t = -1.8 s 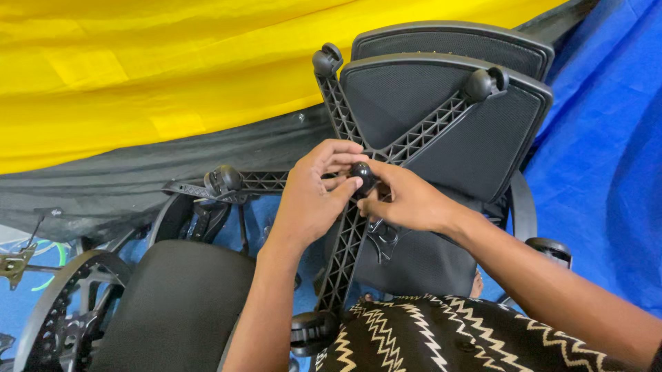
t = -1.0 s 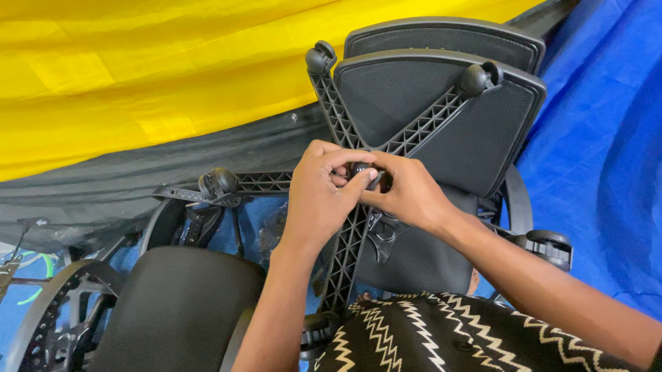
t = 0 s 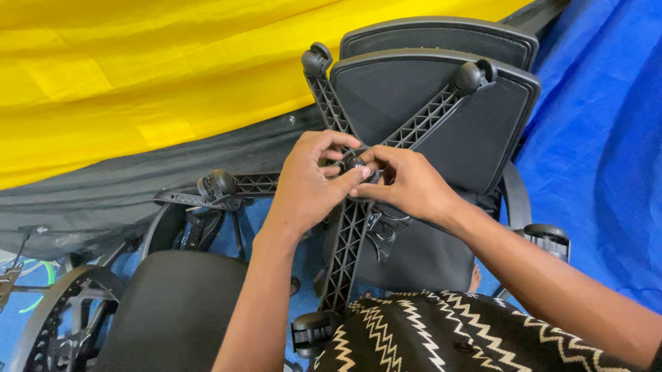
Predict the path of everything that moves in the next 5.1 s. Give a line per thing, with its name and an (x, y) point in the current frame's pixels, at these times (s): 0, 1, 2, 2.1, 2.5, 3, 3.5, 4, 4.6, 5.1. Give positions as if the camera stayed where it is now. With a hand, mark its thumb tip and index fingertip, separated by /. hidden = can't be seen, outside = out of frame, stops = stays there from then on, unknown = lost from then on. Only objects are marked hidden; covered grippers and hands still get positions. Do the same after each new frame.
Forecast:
left hand: (361, 172)/(354, 148) (368, 183)/(359, 154) (370, 177)/(367, 156) (370, 177)/(364, 158) (366, 176)/(364, 154) (360, 170)/(364, 149) (358, 175)/(364, 155) (369, 182)/(367, 160) (369, 183)/(378, 151) (360, 181)/(370, 155)
right hand: (357, 194)/(360, 171) (357, 191)/(367, 181) (362, 196)/(359, 184) (362, 195)/(377, 186) (363, 201)/(358, 181) (360, 198)/(355, 171) (363, 200)/(365, 180) (360, 198)/(363, 170) (363, 200)/(356, 177) (362, 197)/(356, 185)

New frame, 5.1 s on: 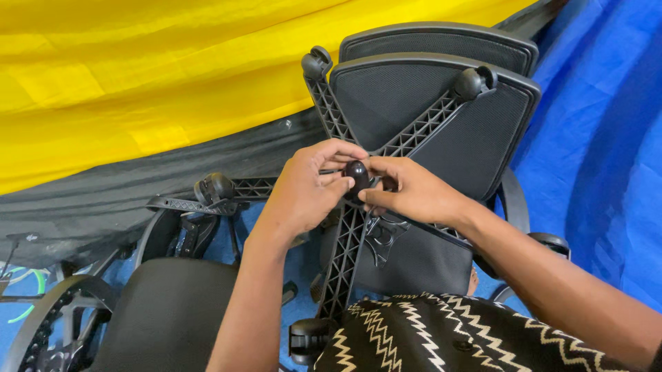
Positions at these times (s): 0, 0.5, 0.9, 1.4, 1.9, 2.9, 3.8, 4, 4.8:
glossy black rounded knob: (356, 179) (360, 178) (355, 176) (359, 173) (362, 174) (356, 175) (358, 163) stops
left hand: (356, 183)/(366, 157) (358, 180)/(368, 163) (357, 185)/(355, 157) (359, 174)/(362, 148) (360, 184)/(353, 163) (351, 180)/(354, 148) (363, 185)/(354, 164) (365, 187)/(359, 168) (370, 194)/(352, 166)
right hand: (358, 199)/(353, 187) (354, 206)/(350, 183) (352, 201)/(351, 183) (352, 200)/(349, 173) (351, 197)/(354, 181) (359, 196)/(350, 171) (354, 178)/(354, 150) (356, 175)/(334, 140) (347, 176)/(374, 159)

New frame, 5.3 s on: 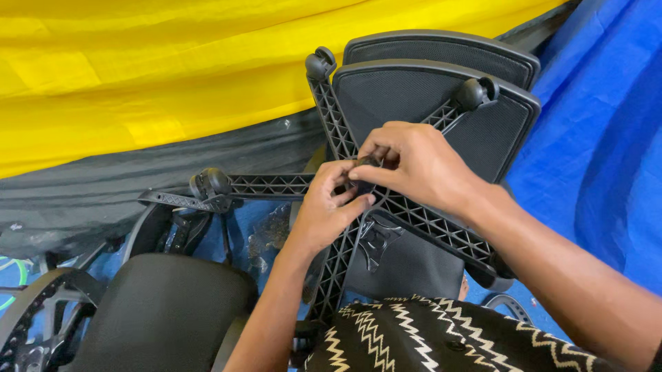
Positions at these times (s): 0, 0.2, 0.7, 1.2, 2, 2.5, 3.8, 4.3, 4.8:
glossy black rounded knob: (365, 173) (366, 174) (365, 173) (371, 174) (365, 174) (371, 176) (377, 179) (376, 178) (372, 182)
left hand: (371, 198)/(358, 166) (368, 200)/(354, 168) (375, 201)/(364, 169) (367, 197)/(371, 177) (371, 201)/(362, 171) (369, 195)/(368, 175) (377, 206)/(372, 178) (370, 204)/(368, 181) (377, 201)/(364, 180)
right hand: (358, 175)/(368, 157) (349, 180)/(379, 165) (357, 181)/(384, 164) (372, 184)/(359, 163) (354, 184)/(378, 166) (373, 182)/(354, 165) (364, 192)/(385, 175) (372, 188)/(364, 166) (375, 190)/(355, 170)

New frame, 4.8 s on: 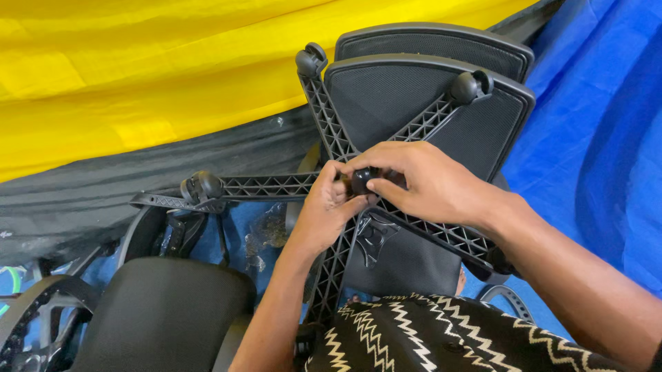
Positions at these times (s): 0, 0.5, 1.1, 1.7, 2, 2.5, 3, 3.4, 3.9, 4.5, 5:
glossy black rounded knob: (364, 180) (368, 165) (364, 174) (368, 173) (366, 167) (365, 173) (365, 170) (360, 176) (361, 171) (352, 172) (354, 169)
left hand: (369, 198)/(356, 177) (365, 186)/(352, 173) (362, 190)/(350, 162) (368, 193)/(361, 172) (374, 198)/(360, 164) (366, 201)/(361, 171) (361, 193)/(360, 172) (365, 195)/(354, 175) (362, 192)/(350, 172) (359, 187)/(348, 166) (355, 186)/(347, 165)
right hand: (368, 188)/(347, 168) (364, 178)/(358, 149) (363, 190)/(342, 159) (372, 184)/(357, 170) (350, 173)/(384, 159) (362, 184)/(370, 165) (361, 176)/(351, 152) (361, 191)/(338, 159) (350, 188)/(345, 152) (354, 185)/(335, 162) (363, 175)/(344, 151)

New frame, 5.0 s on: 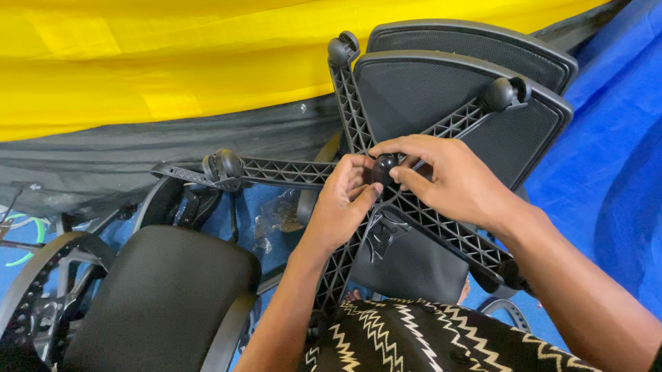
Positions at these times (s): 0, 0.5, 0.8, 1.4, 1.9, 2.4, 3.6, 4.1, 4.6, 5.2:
right hand: (395, 177)/(379, 150) (387, 174)/(380, 150) (372, 179)/(382, 155) (371, 179)/(378, 152) (381, 179)/(380, 148) (373, 174)/(391, 152) (398, 179)/(378, 151) (378, 181)/(377, 143) (375, 175)/(388, 154) (388, 179)/(373, 154)

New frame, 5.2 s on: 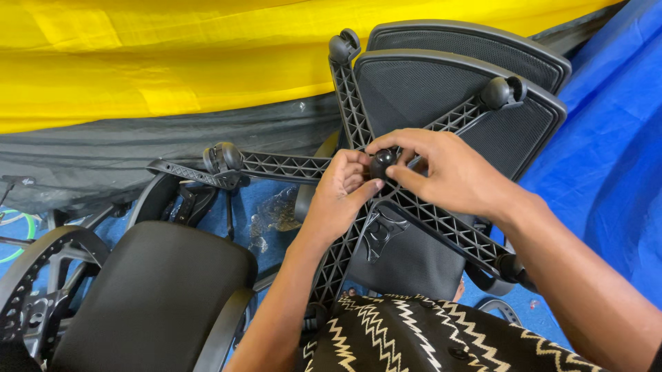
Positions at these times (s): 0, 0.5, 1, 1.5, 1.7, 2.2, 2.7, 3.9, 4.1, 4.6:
left hand: (383, 182)/(373, 157) (382, 181)/(373, 160) (384, 181)/(377, 164) (384, 183)/(377, 161) (388, 193)/(377, 164) (383, 193)/(375, 163) (383, 181)/(386, 162) (389, 193)/(381, 166) stops
right hand: (388, 175)/(373, 150) (398, 171)/(379, 144) (385, 175)/(374, 144) (386, 174)/(374, 150) (383, 173)/(387, 152) (381, 172)/(385, 148) (395, 168)/(383, 144) (378, 174)/(386, 158) (382, 175)/(373, 143) (390, 172)/(375, 153)

